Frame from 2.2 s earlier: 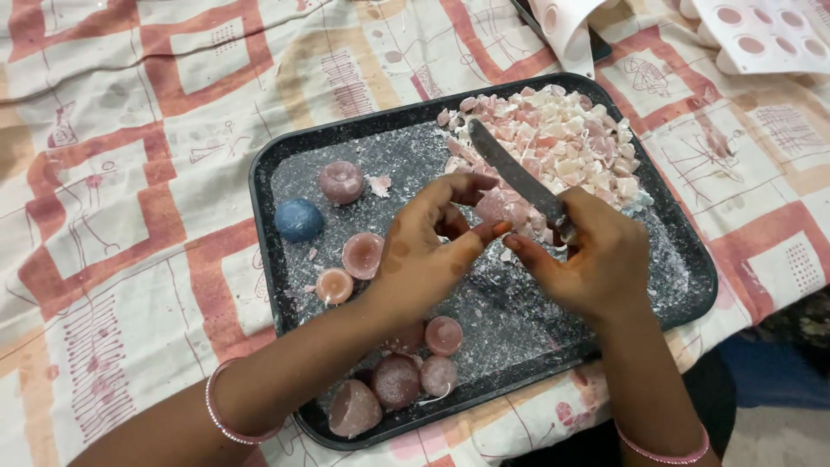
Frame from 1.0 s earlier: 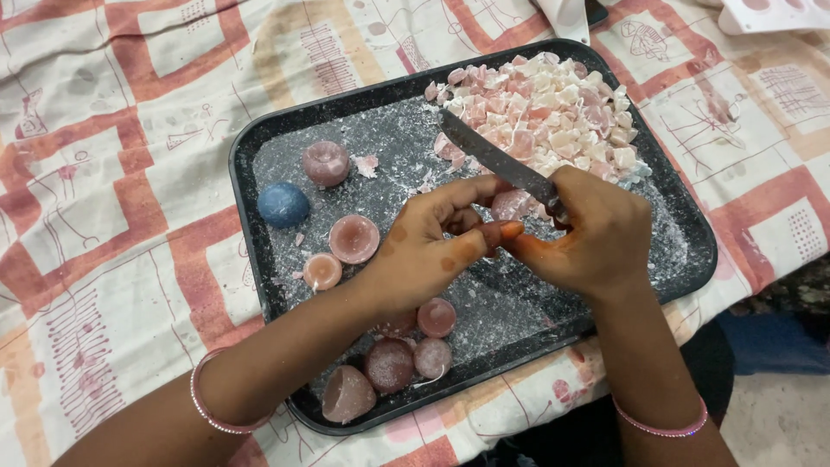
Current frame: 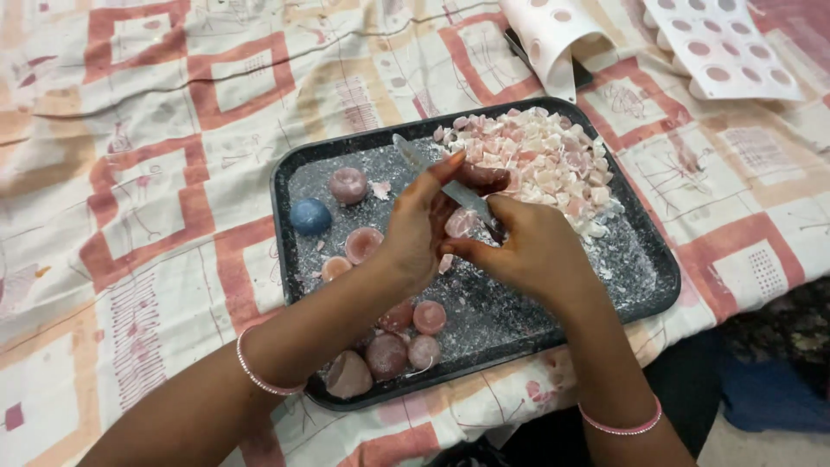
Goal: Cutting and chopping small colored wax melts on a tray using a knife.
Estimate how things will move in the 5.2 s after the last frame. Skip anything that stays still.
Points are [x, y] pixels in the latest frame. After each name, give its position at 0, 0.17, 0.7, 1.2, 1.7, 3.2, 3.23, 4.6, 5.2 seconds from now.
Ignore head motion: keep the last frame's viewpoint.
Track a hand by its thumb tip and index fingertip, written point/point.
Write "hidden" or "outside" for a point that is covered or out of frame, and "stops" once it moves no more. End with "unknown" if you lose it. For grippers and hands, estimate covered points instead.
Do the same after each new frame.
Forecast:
knife with a pale handle: [469, 201] [471, 192] [475, 183] [465, 185] [477, 182] [525, 187] [525, 186] [504, 196] [493, 203]
pink wax melt piece: [462, 223] [462, 216] [473, 210] [471, 204] [474, 205] [485, 206] [483, 207] [485, 202] [479, 206]
left hand: [450, 160]/[478, 180] [448, 130]/[450, 183] [452, 121]/[468, 166] [457, 129]/[478, 125] [451, 121]/[474, 123] [460, 124]/[505, 132] [461, 125]/[505, 134] [458, 121]/[490, 162] [460, 133]/[476, 179]
right hand: [447, 249]/[484, 221] [447, 244]/[486, 230] [480, 200]/[489, 224] [479, 204]/[477, 231] [480, 203]/[483, 225] [501, 199]/[499, 202] [500, 200]/[498, 202] [479, 205]/[505, 213] [474, 212]/[506, 224]

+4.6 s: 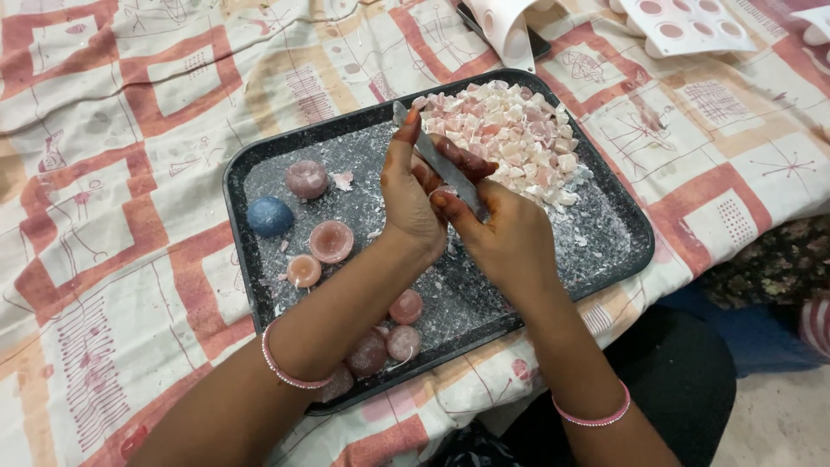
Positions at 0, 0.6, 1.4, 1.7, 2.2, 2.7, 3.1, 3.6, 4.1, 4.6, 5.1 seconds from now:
knife with a pale handle: [463, 187] [454, 195] [437, 192] [448, 206] [445, 212] [447, 219] [453, 196] [455, 219] [455, 219] [495, 160] [519, 153]
pink wax melt piece: [445, 195] [440, 200] [435, 205] [434, 212] [426, 208] [427, 217] [436, 205] [432, 210] [438, 213] [478, 185] [478, 169]
left hand: [407, 115]/[445, 153] [411, 128]/[433, 172] [405, 134]/[419, 178] [403, 140]/[416, 182] [399, 144]/[420, 165] [408, 151]/[423, 142] [416, 130]/[446, 173] [396, 133]/[420, 122] [412, 134]/[438, 119] [473, 148]/[502, 140] [461, 151]/[488, 148]
right hand: [437, 198]/[468, 204] [434, 206]/[470, 215] [452, 203]/[448, 234] [450, 214]/[464, 249] [433, 218]/[454, 233] [433, 228]/[472, 255] [449, 212]/[477, 255] [433, 225]/[465, 254] [436, 233]/[456, 257] [487, 174]/[491, 219] [484, 179]/[512, 162]

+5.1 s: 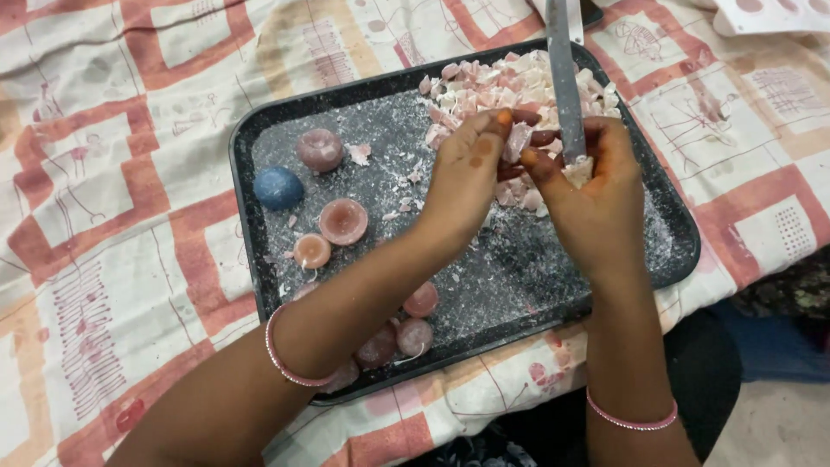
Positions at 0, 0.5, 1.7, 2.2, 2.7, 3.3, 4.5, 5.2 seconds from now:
knife with a pale handle: [571, 127] [556, 130] [568, 158] [555, 159] [568, 150] [576, 151] [542, 159] [568, 144]
pink wax melt piece: [517, 141] [526, 142] [558, 178] [550, 185] [556, 172] [559, 177] [571, 170] [534, 155]
left hand: [501, 119]/[532, 118] [514, 126]/[527, 129] [540, 201]/[548, 163] [548, 210]/[554, 163] [538, 199]/[545, 149] [545, 207]/[553, 155] [541, 191]/[553, 161] [510, 146]/[528, 145]
right hand: [526, 154]/[560, 137] [510, 159]/[556, 153] [537, 187]/[579, 194] [524, 199]/[558, 189] [532, 189]/[557, 181] [542, 176]/[568, 174] [529, 189]/[564, 209] [519, 169]/[571, 191]

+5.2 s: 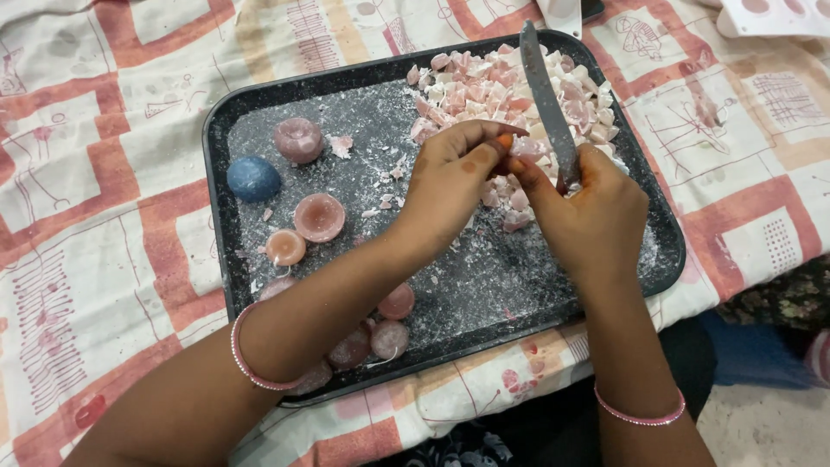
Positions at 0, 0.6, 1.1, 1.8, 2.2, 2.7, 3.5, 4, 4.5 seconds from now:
knife with a pale handle: [560, 139] [549, 151] [534, 169] [524, 147] [525, 146] [519, 145] [540, 136] [566, 165] [555, 166]
pink wax melt piece: [525, 149] [528, 170] [529, 195] [528, 179] [532, 173] [526, 174] [524, 153] [550, 171] [563, 170]
left hand: [500, 139]/[519, 138] [505, 149]/[524, 155] [519, 165]/[524, 177] [511, 157]/[514, 172] [510, 154]/[519, 171] [507, 155]/[517, 169] [510, 148]/[521, 138] [521, 167]/[558, 149] [532, 164]/[559, 143]
right hand: [509, 164]/[562, 188] [496, 181]/[569, 199] [498, 187]/[552, 201] [500, 176]/[533, 185] [504, 170]/[518, 174] [504, 176]/[503, 176] [543, 152]/[539, 189] [608, 135]/[574, 221] [594, 135]/[568, 217]

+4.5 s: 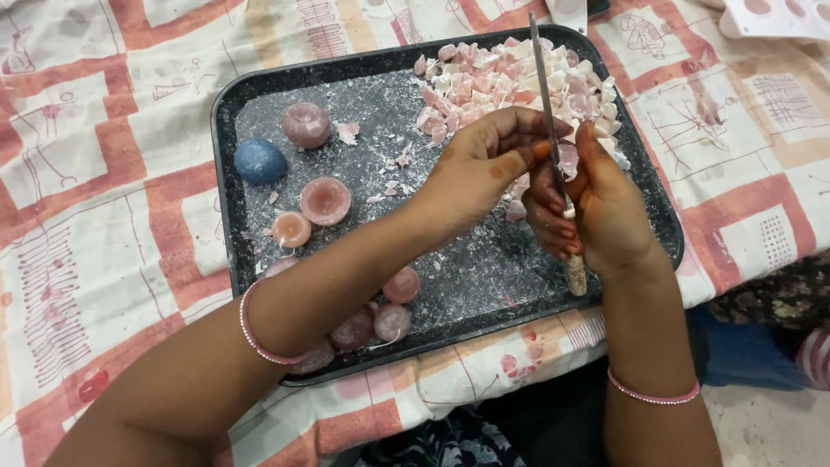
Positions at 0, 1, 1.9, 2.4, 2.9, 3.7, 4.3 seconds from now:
knife with a pale handle: [555, 156] [607, 99] [572, 126] [564, 132] stops
pink wax melt piece: [563, 160] hidden [541, 133] [541, 135] [545, 145] [552, 156] [551, 154]
left hand: [533, 154]/[560, 134] [521, 126]/[526, 99] [536, 142]/[542, 121] [534, 147]/[538, 126] [543, 158]/[544, 136] [546, 172]/[562, 154] [552, 162]/[563, 149]
right hand: [594, 125]/[567, 206] [608, 115]/[571, 132] [527, 148]/[572, 166] [528, 151]/[562, 167] [530, 151]/[567, 175] [540, 155]/[568, 168] [539, 151]/[562, 166]

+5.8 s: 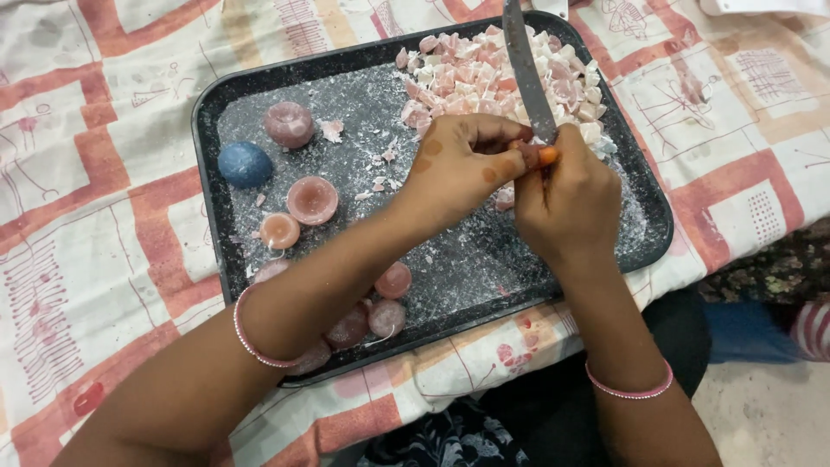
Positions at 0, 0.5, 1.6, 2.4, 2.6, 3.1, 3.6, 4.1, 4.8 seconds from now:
knife with a pale handle: [539, 114] [533, 116] [589, 97] [408, 199] [403, 193] [399, 191] [395, 185] stops
pink wax melt piece: [533, 144] [543, 140] [456, 153] [355, 163] [353, 161] hidden hidden hidden hidden
left hand: [534, 155]/[535, 148] [527, 132]/[528, 130] [454, 170]/[438, 153] [358, 171]/[342, 166] [357, 169]/[343, 165] [375, 46]/[334, 47] [420, 37]/[359, 21] [414, 57]/[360, 29] [422, 54]/[359, 42]
right hand: [523, 147]/[549, 160] [520, 136]/[550, 165] [591, 129]/[598, 112] [429, 236]/[415, 186] [427, 236]/[413, 188] [424, 238]/[409, 192] [426, 243]/[406, 192] [424, 247]/[402, 194] [425, 247]/[398, 188]

